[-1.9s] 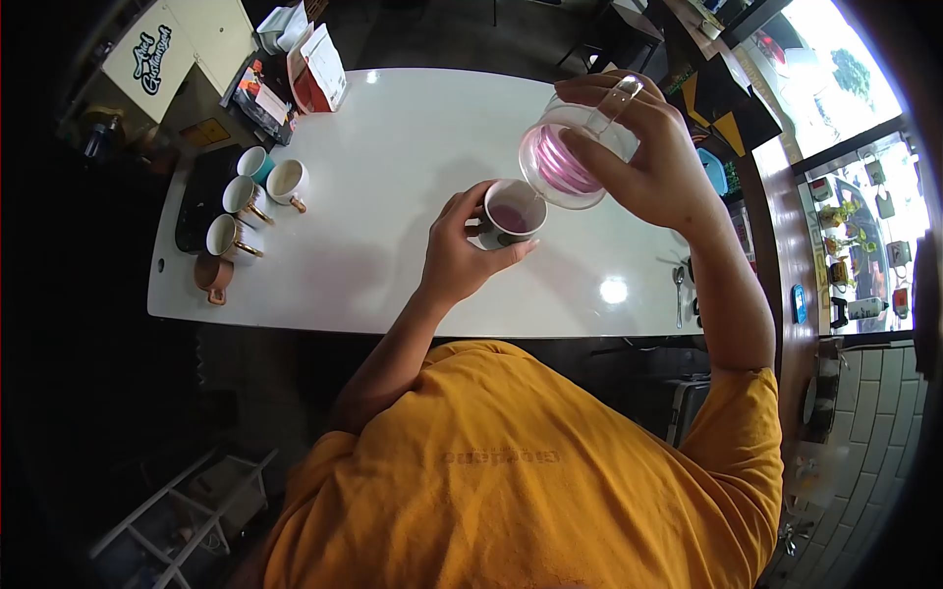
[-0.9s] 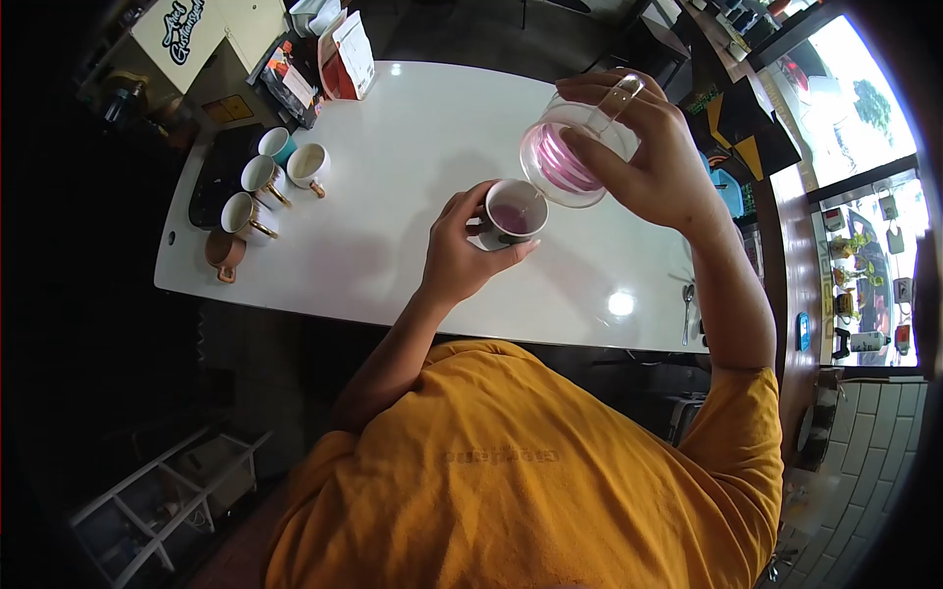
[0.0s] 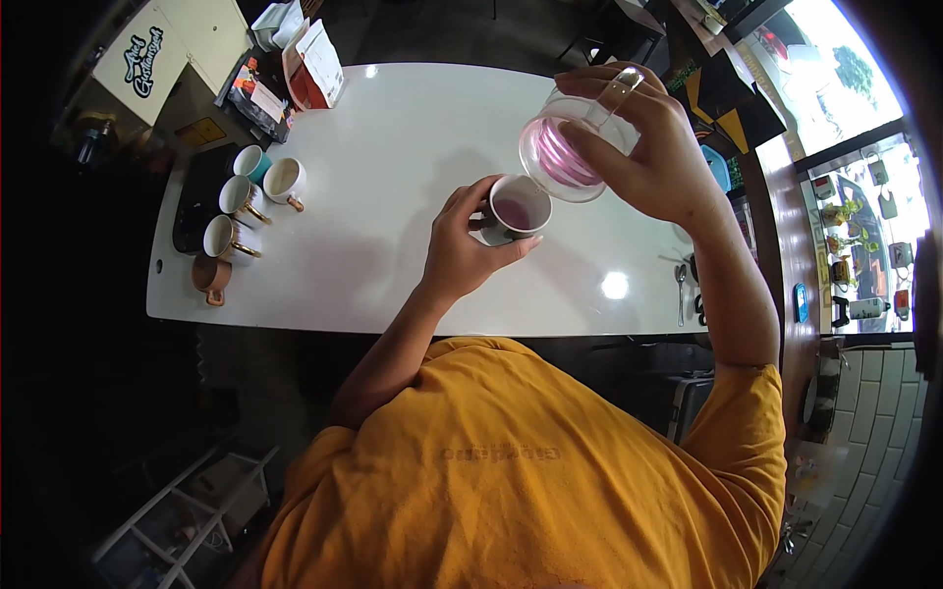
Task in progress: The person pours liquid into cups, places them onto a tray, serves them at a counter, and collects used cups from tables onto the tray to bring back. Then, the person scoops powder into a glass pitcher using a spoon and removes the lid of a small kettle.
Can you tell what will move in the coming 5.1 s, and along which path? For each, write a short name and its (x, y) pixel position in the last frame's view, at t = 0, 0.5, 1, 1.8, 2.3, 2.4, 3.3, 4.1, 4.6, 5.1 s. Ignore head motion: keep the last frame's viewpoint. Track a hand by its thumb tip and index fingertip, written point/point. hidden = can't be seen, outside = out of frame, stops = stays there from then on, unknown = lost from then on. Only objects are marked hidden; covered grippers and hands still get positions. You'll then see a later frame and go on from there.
clear glass pitcher: (576, 141) (603, 156) (629, 166) (640, 178) (648, 245) (650, 255) (629, 258) (615, 252) (620, 262) (623, 249)
teal mug with white interior: (517, 209) (547, 211) (565, 217) (570, 221) (519, 188) (516, 181) (518, 171) stops
teal mug with white interior: (253, 163) (253, 163) (253, 163) (253, 163) (253, 163) (253, 163) (253, 163) (257, 167) (257, 156) (318, 115)
left hand: (529, 241)/(502, 182) (556, 247)/(533, 186) (567, 250)/(552, 190) (572, 255)/(560, 199) (529, 213)/(512, 174) (527, 203)/(508, 167) (492, 176)/(453, 138) (272, 157)/(240, 160) (272, 148)/(240, 150) (333, 121)/(293, 97)
right hand: (580, 137)/(572, 107) (605, 147)/(602, 104) (631, 160)/(629, 120) (641, 168)/(645, 143) (671, 226)/(664, 221) (676, 240)/(669, 231) (658, 242)/(647, 229) (649, 239)/(638, 219) (650, 251)/(642, 228) (654, 238)/(645, 216)

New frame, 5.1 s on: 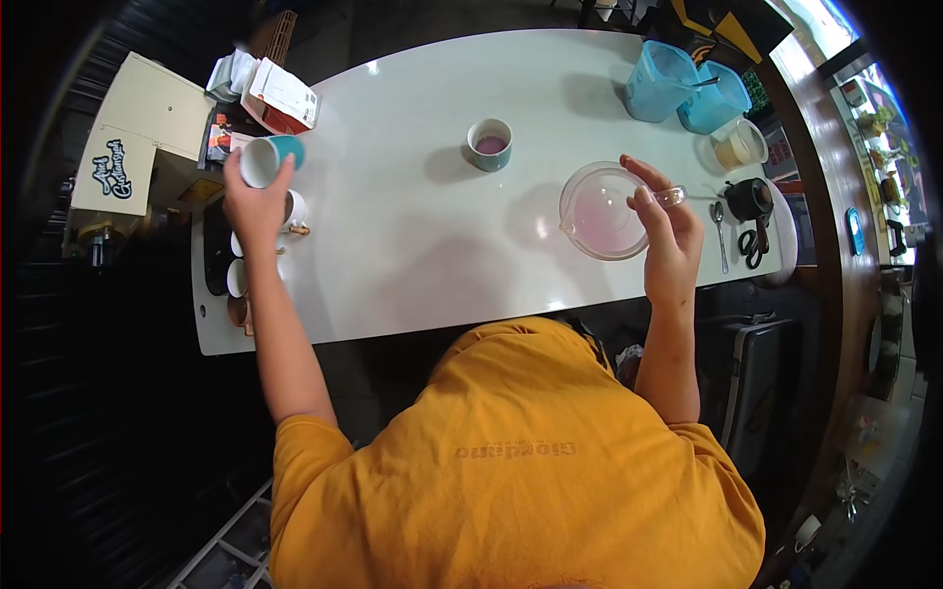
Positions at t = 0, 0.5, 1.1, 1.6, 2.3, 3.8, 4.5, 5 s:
clear glass pitcher: (607, 211) (603, 200) (603, 201) (609, 202) (631, 113) (611, 75) (625, 80) (633, 90)
teal mug with white interior: (271, 159) (428, 215) (442, 221) (440, 222) (482, 198) (546, 179) (560, 185) (569, 186)
left hand: (288, 158)/(247, 150) (443, 228)/(414, 191) (459, 236)/(429, 196) (463, 236)/(426, 199) (507, 225)/(480, 171) (571, 224)/(545, 146) (582, 235)/(553, 146) (592, 232)/(562, 146)
right hand: (639, 190)/(630, 163) (634, 176)/(624, 152) (632, 177)/(622, 154) (643, 179)/(633, 158) (659, 82)/(646, 56) (609, 55)/outside (625, 59)/outside (633, 74)/(597, 3)

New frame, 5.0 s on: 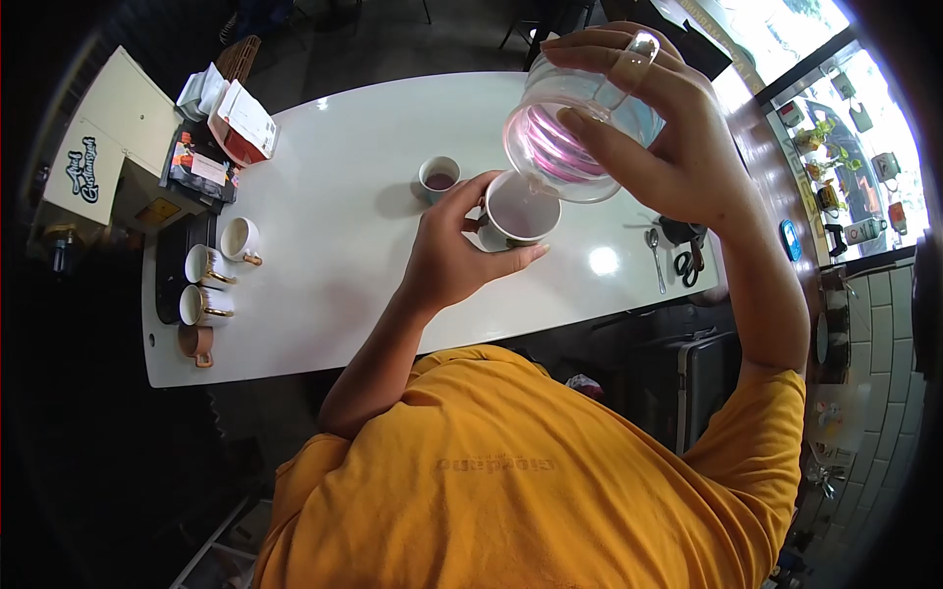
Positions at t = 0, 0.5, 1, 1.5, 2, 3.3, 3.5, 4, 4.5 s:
clear glass pitcher: (579, 127) (594, 132) (636, 142) (658, 147) (657, 138) (674, 154) stops
teal mug with white interior: (520, 211) (531, 210) (555, 213) (579, 213) (584, 204) (591, 214) (593, 213) stops
left hand: (539, 253)/(512, 178) (550, 253)/(517, 177) (567, 253)/(540, 181) (587, 247)/(565, 182) (595, 236)/(571, 174) (604, 246)/(580, 186) (604, 245)/(582, 186) stops
right hand: (579, 114)/(556, 55) (600, 127)/(581, 63) (639, 150)/(629, 83) (663, 151)/(653, 92) (663, 142)/(650, 88) (678, 158)/(664, 105) unknown

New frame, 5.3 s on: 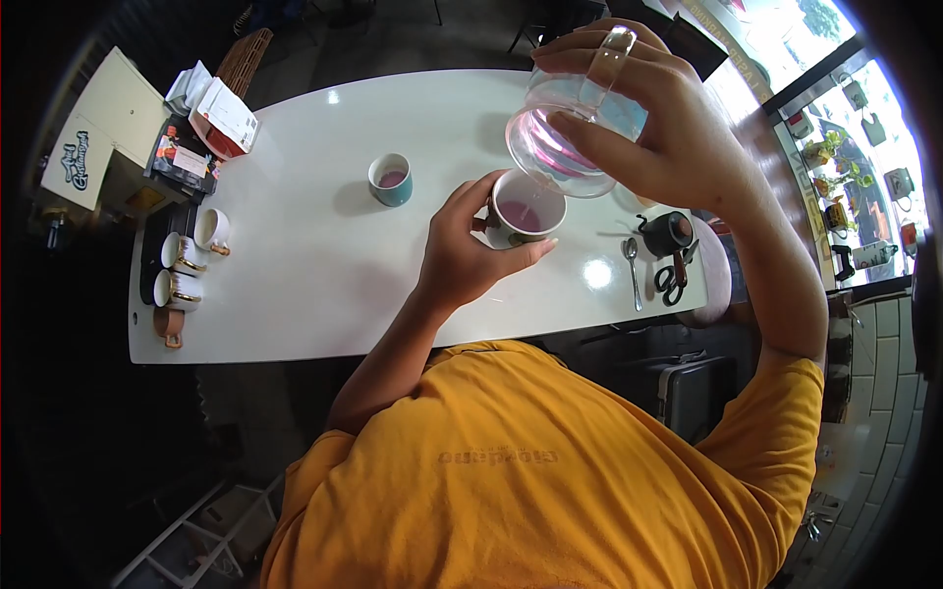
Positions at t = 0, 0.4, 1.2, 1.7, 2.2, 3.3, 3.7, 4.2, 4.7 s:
clear glass pitcher: (579, 122) (577, 125) (587, 125) (583, 130) (576, 128) (569, 129) (567, 130) (552, 134) (521, 136)
teal mug with white interior: (526, 208) (527, 210) (529, 211) (531, 213) (527, 213) (523, 214) (523, 214) (516, 217) (499, 220)
left hand: (540, 247)/(514, 176) (539, 248)/(514, 179) (540, 249)/(516, 180) (542, 253)/(518, 182) (540, 252)/(515, 183) (536, 253)/(511, 184) (535, 254)/(511, 183) (529, 255)/(506, 187) (512, 258)/(489, 188)

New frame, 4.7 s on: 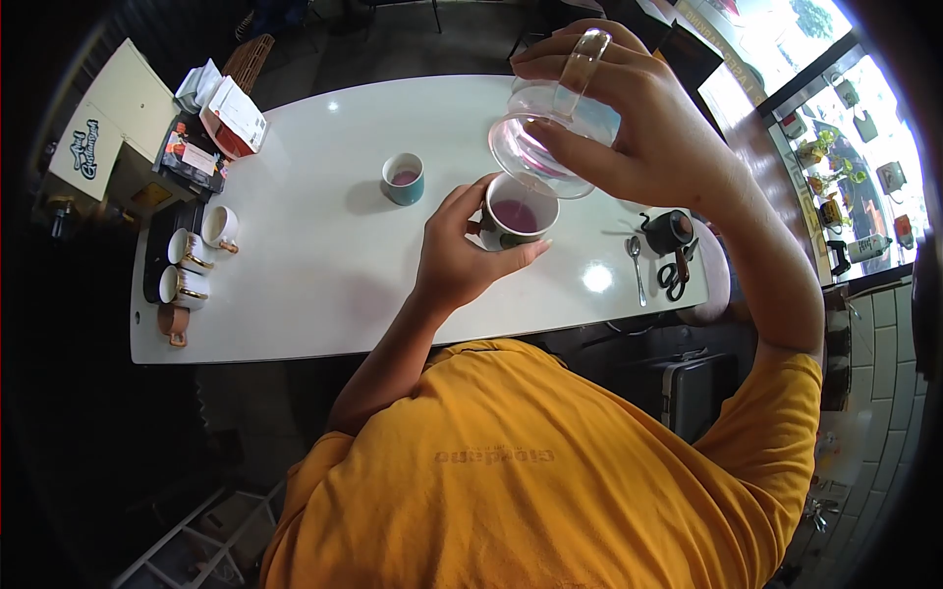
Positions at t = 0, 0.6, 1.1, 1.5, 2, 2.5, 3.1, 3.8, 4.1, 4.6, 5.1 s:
clear glass pitcher: (553, 127) (495, 135) (462, 143) (463, 141) (467, 107) (420, 126) (403, 134) (396, 133) (393, 132) (392, 131) (403, 125)
teal mug with white interior: (519, 211) (482, 223) (461, 231) (452, 227) (377, 234) (313, 252) (303, 250) (297, 248) (294, 245) (296, 240) (306, 238)
left hand: (532, 247)/(509, 181) (497, 263)/(470, 190) (475, 274)/(449, 200) (473, 270)/(444, 194) (402, 262)/(368, 209) (339, 272)/(301, 234) (327, 270)/(292, 235) (319, 268)/(284, 232) (316, 265)/(284, 228) (319, 259)/(287, 223) (324, 258)/(294, 222)
right hand: (543, 129)/(531, 78) (483, 137)/(472, 79) (450, 147)/(440, 85) (453, 141)/(438, 79) (457, 81)/(467, 74) (406, 123)/(416, 98) (390, 142)/(396, 114) unknown

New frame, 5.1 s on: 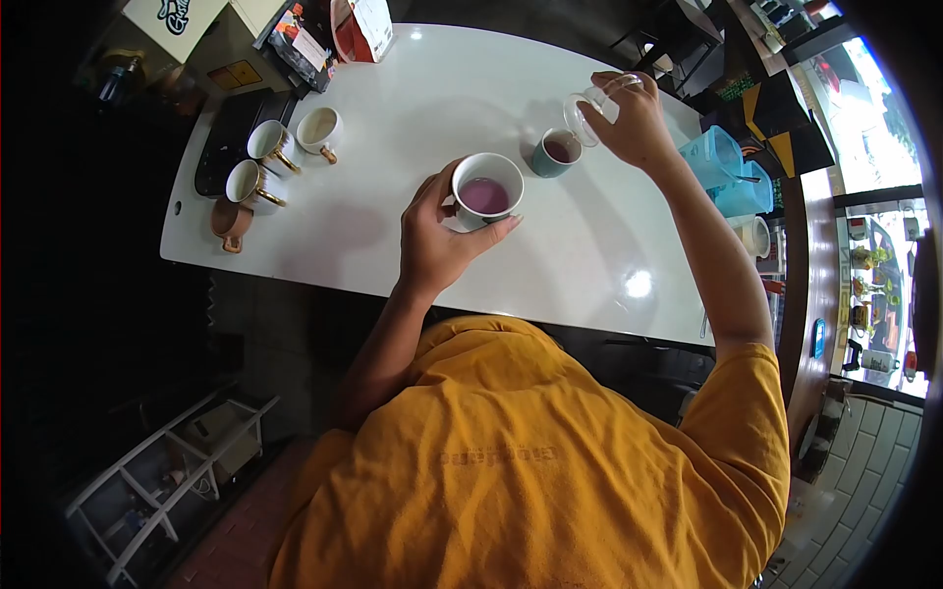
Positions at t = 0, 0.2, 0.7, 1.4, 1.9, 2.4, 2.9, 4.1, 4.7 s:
clear glass pitcher: (595, 112) (614, 102) (622, 108) (607, 112) (628, 128) (645, 137) (681, 142) (713, 271) (688, 270)
teal mug with white interior: (486, 190) (491, 189) (530, 182) (551, 187) (558, 190) (570, 192) (584, 201) (621, 204) (615, 178)
left hand: (501, 219)/(476, 167) (508, 218)/(483, 165) (544, 215)/(522, 155) (567, 224)/(546, 168) (577, 233)/(550, 163) (584, 237)/(560, 166) (592, 236)/(580, 177) (633, 230)/(625, 190) (630, 197)/(614, 166)
right hand: (586, 107)/(598, 85) (607, 89)/(620, 74) (617, 104)/(611, 46) (591, 174)/(583, 102) (611, 186)/(604, 116) (633, 172)/(622, 120) (667, 193)/(668, 128) (739, 273)/(739, 258) (712, 268)/(707, 257)

